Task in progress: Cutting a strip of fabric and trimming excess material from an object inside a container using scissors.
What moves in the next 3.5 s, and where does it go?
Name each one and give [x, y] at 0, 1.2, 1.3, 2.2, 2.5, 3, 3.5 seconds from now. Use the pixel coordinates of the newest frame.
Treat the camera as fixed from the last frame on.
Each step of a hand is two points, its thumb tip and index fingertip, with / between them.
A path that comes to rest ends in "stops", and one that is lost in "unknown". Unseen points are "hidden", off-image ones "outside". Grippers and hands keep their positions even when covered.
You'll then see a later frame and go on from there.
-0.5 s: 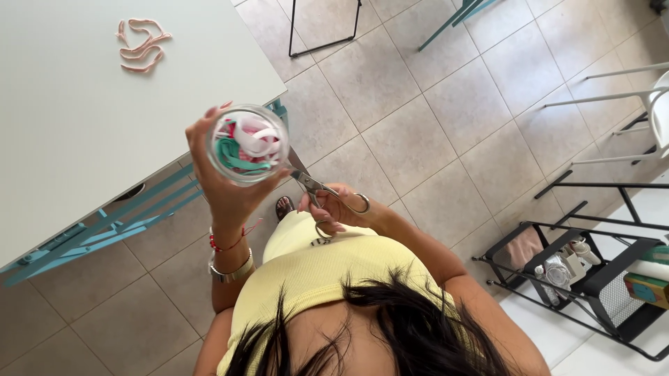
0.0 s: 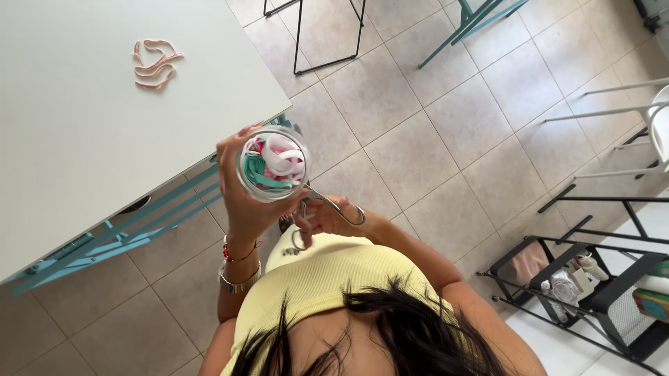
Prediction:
clear glass jar of fabric strips: [273, 163] [251, 155] [265, 162] [255, 161] [262, 165] [261, 165] [281, 170]
left hand: [309, 190]/[241, 138] [301, 182]/[225, 132] [307, 184]/[233, 133] [304, 185]/[232, 137] [308, 188]/[239, 140] [303, 188]/[230, 138] [316, 198]/[253, 145]
right hand: [350, 199]/[294, 210] [345, 199]/[302, 210] [344, 202]/[299, 208] [345, 204]/[310, 210] [345, 207]/[306, 209] [344, 205]/[311, 210] [345, 209]/[312, 209]

